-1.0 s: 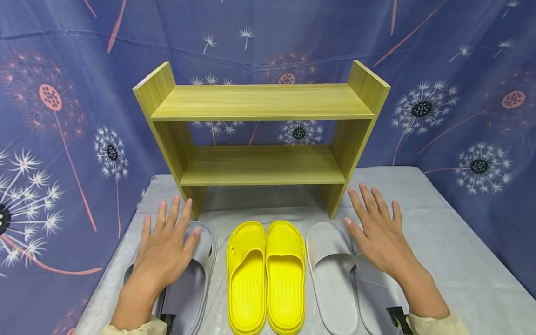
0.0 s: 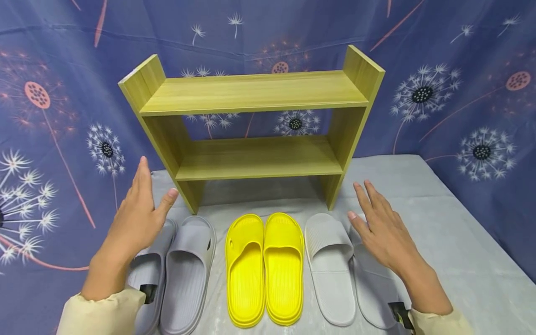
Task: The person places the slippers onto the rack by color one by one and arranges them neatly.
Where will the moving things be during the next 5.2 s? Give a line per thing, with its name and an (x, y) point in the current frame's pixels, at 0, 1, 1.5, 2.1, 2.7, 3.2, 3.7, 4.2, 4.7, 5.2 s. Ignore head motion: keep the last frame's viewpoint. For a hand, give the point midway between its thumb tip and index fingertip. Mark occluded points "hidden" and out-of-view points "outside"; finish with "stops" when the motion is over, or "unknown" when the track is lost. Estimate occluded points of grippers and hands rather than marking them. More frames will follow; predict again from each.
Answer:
white ribbed slipper: (373, 275) (373, 275) (373, 275) (373, 275) (373, 275) (373, 275) (373, 275) (373, 275) (384, 255) (385, 254)
left hand: (159, 173) (158, 144) (166, 144) stops
right hand: (360, 200) (380, 204) (400, 208) (410, 221) (389, 238) (378, 241) (383, 255) (386, 275) (390, 287) (396, 286)

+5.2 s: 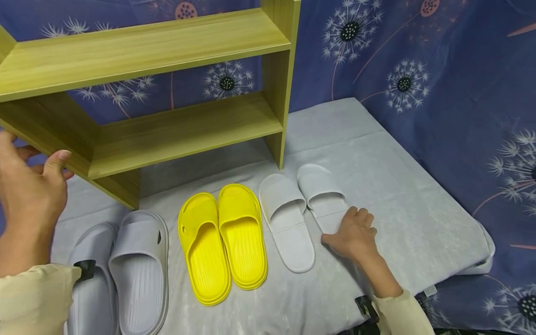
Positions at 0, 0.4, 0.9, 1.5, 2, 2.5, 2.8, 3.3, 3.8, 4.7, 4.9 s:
white ribbed slipper: (328, 208) (329, 208) (331, 201) (327, 196) (312, 186) (287, 171) (262, 161) (212, 138) (160, 80) (120, 38) (106, 37)
left hand: (46, 135) (44, 135) (40, 135) (37, 136) stops
right hand: (344, 230) (346, 227) (348, 220) (347, 215) (335, 208) (314, 193) (294, 182) (264, 161) (223, 110) (166, 60) (149, 56)

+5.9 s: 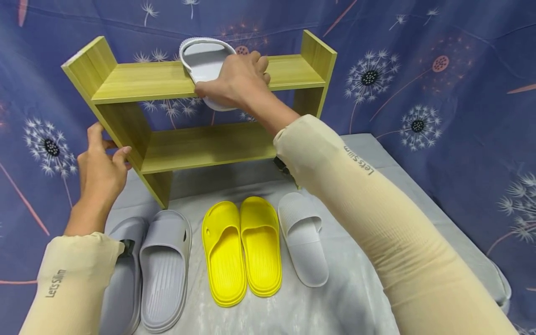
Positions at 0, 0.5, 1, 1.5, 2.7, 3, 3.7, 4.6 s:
right hand: (217, 84) (219, 69) (263, 47) (312, 83) (329, 180) (328, 202) (323, 242) (314, 251)

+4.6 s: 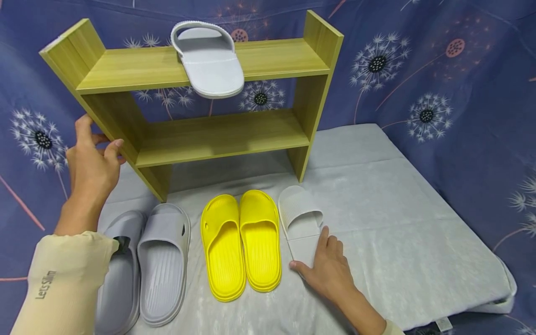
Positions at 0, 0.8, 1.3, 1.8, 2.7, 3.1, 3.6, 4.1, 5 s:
white ribbed slipper: (303, 232) (306, 230) (309, 229) (309, 225) (309, 168) (288, 128) (248, 96) (199, 78) (155, 60)
right hand: (314, 248) (317, 257) (318, 249) (322, 239) (326, 205) (310, 173) (275, 140) (231, 119) (188, 97)

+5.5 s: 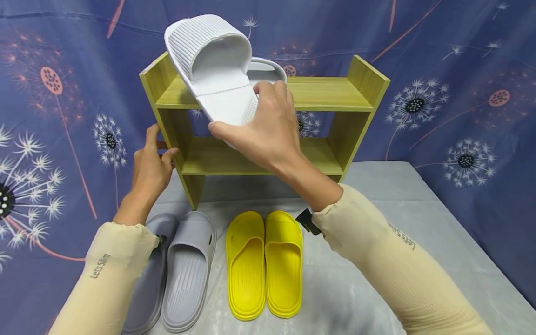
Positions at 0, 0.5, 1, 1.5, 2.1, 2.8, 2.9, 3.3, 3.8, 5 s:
white ribbed slipper: (219, 80) (216, 82) (212, 84) (209, 86) (201, 89) stops
right hand: (237, 109) (231, 110) (224, 107) (215, 108) (203, 108) (199, 89) (203, 83) (239, 85) (273, 142) (296, 255)

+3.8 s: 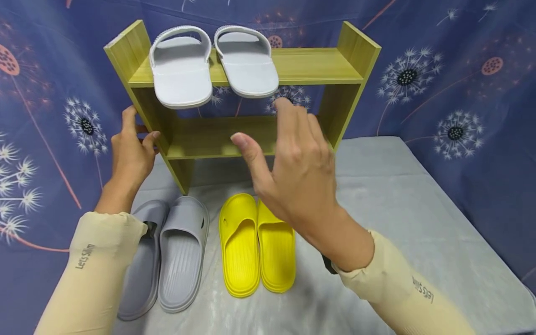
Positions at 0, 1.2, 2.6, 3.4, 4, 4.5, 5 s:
yellow slipper: (277, 245) (277, 245) (278, 238) (283, 232) (283, 231) (285, 229) (289, 223)
right hand: (257, 124) (286, 237) (280, 262) (300, 258) (295, 255) (297, 252) (299, 246)

